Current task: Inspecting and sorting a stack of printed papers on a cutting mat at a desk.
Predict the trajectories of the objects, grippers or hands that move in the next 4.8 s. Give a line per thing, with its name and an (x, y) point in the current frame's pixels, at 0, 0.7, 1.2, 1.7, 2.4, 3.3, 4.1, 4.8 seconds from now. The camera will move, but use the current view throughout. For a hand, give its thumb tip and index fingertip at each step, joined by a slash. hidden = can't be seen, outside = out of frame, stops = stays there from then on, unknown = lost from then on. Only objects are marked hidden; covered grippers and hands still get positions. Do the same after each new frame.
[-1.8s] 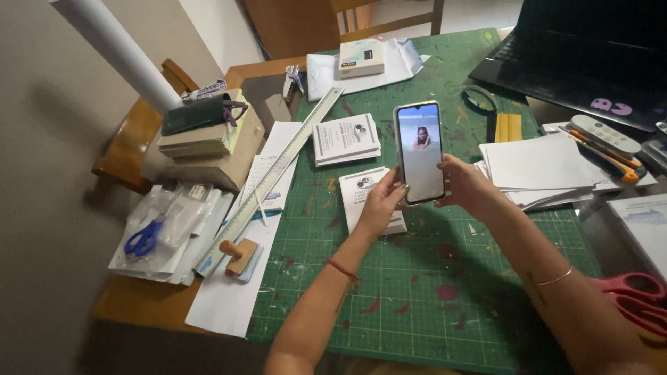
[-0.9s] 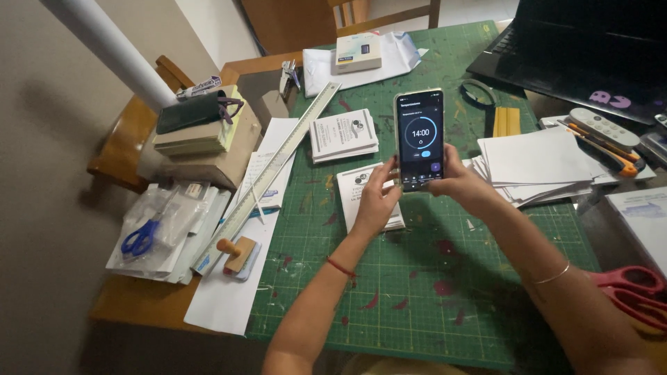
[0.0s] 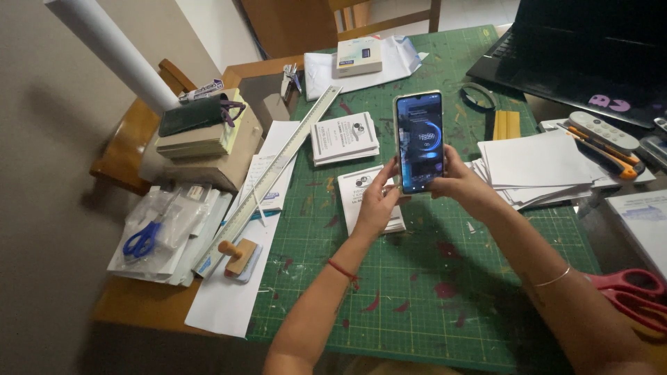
right hand: (424, 188)/(432, 143) (430, 170)/(432, 154) (428, 170)/(430, 153) (427, 169)/(431, 154) (429, 176)/(427, 153) (445, 148)/(429, 156) (444, 149)/(428, 154) (430, 193)/(433, 138)

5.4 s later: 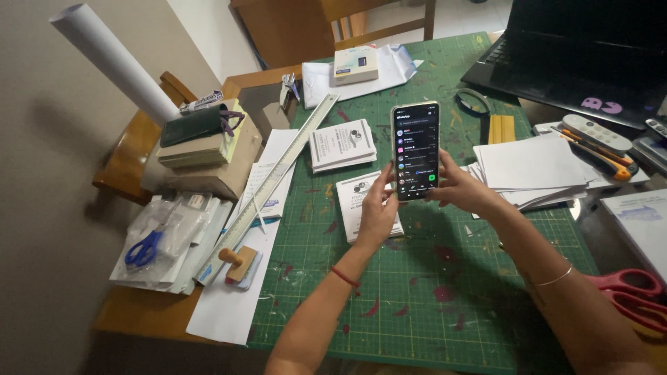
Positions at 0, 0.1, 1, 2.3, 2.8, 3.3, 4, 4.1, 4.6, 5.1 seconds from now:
smartphone: (416, 151) (416, 151) (427, 155) (617, 207) stops
left hand: (394, 197)/(389, 161) (392, 197)/(388, 161) (401, 201)/(398, 166) (358, 213)/(360, 192) (347, 208)/(339, 187) (351, 209)/(341, 188) (371, 223)/(353, 190) stops
right hand: (427, 196)/(431, 144) (429, 196)/(432, 144) (431, 163)/(431, 158) unknown

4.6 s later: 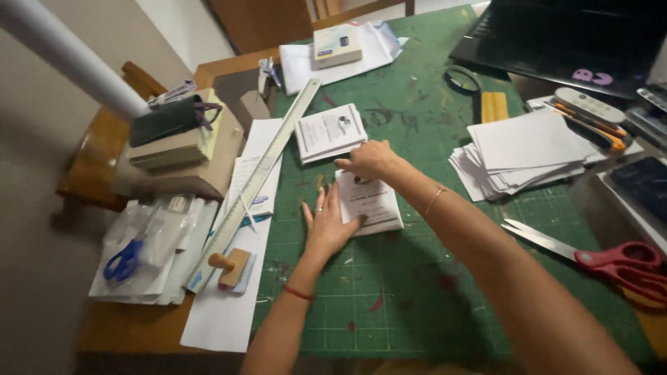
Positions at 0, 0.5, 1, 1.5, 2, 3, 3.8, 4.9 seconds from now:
stack of printed flyers: (368, 200) (368, 198) (369, 192) (369, 198) (388, 206) (357, 196) (362, 203) (352, 197)
printed flyer: hidden hidden hidden hidden hidden hidden (406, 187) (420, 230)
left hand: (363, 218)/(337, 184) (363, 217)/(335, 181) (368, 212)/(329, 177) (368, 204)/(368, 195) (382, 209)/(379, 201) (353, 200)/(349, 192) (358, 203)/(354, 194) (350, 199)/(346, 191)
right hand: (332, 163)/(357, 164) (335, 162)/(358, 166) (362, 173)/(358, 158) (382, 190)/(370, 181) (419, 184)/(402, 195) outside (420, 181)/(417, 186) (441, 172)/(434, 177)

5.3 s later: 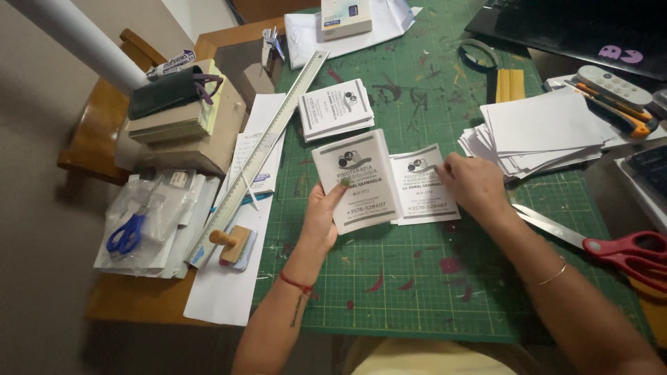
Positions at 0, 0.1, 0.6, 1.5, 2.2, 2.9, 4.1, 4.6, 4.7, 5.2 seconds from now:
stack of printed flyers: (356, 181) (360, 183) (379, 190) (355, 179) (365, 184) (387, 185) (378, 188) (364, 184) stops
left hand: (351, 179)/(348, 173) (351, 180)/(347, 174) (361, 183)/(363, 179) (338, 175)/(338, 169) (344, 178)/(348, 171) (369, 186)/(374, 183) (371, 205)/(374, 183) (359, 188)/(362, 180) stops
right hand: (438, 172)/(448, 173) (438, 172)/(452, 169) (408, 180)/(396, 182) (435, 164)/(434, 175) (420, 174)/(420, 170) (411, 186)/(401, 175) (396, 205)/(392, 188) (449, 312)/(460, 322) outside (482, 278)/(474, 316)

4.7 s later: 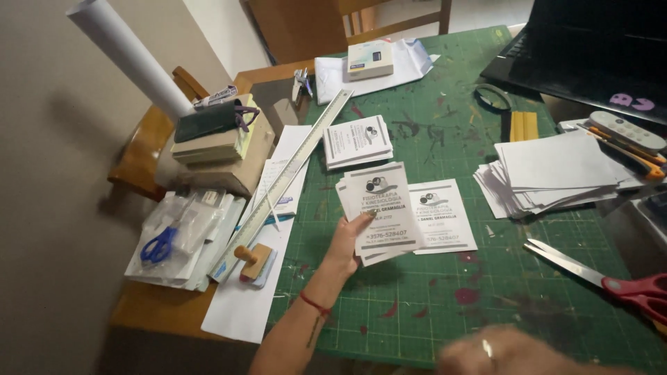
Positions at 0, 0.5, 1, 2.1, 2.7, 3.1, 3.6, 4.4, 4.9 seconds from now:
stack of printed flyers: (379, 213) (380, 210) (394, 219) (379, 211) (395, 220) (370, 208) (392, 219) (373, 210) (379, 214)
left hand: (376, 213)/(379, 205) (377, 212)/(379, 207) (388, 215)/(393, 211) (371, 208)/(375, 203) (385, 216)/(389, 211) (363, 203)/(366, 198) (378, 213)/(382, 209) (362, 201)/(366, 202) (369, 206)/(375, 207)
right hand: outside (491, 299)/(484, 339) (425, 208)/(411, 210) (455, 214)/(468, 216) (428, 209)/(423, 215) (449, 203)/(457, 212) (431, 209)/(422, 208) (455, 208)/(464, 215) (446, 206)/(455, 205)

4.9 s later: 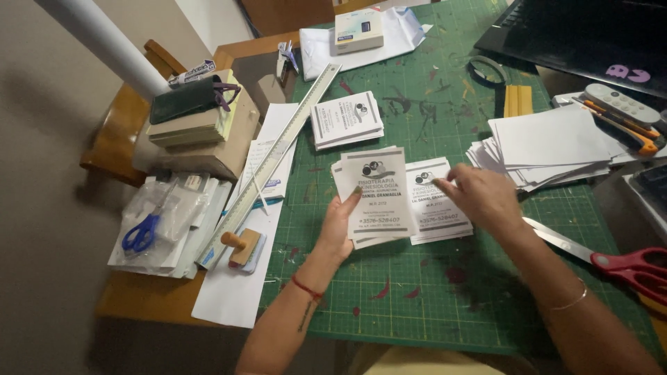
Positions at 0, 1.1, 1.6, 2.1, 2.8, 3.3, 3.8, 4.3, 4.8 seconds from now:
stack of printed flyers: (372, 196) (384, 202) (384, 201) (361, 186) (349, 180) (381, 203) (368, 193) (386, 203) (384, 202)
printed flyer: hidden (429, 185) (429, 183) (440, 190) (438, 200) (446, 208) hidden hidden hidden
printed flyer: hidden hidden hidden hidden hidden (419, 184) (439, 199) stops
left hand: (361, 188)/(367, 188) (367, 190)/(374, 191) (366, 188)/(374, 189) (343, 178)/(348, 178) (326, 176)/(332, 177) (366, 191)/(369, 191) (352, 185)/(356, 185) (368, 193)/(375, 191) (366, 191)/(373, 189)
right hand: (439, 185)/(448, 184) (437, 172)/(437, 182) (440, 168)/(436, 180) (453, 168)/(446, 171) (452, 183)/(457, 163) (440, 178)/(436, 181) (461, 191)/(474, 198) (416, 192)/(402, 201) (427, 186)/(423, 200)

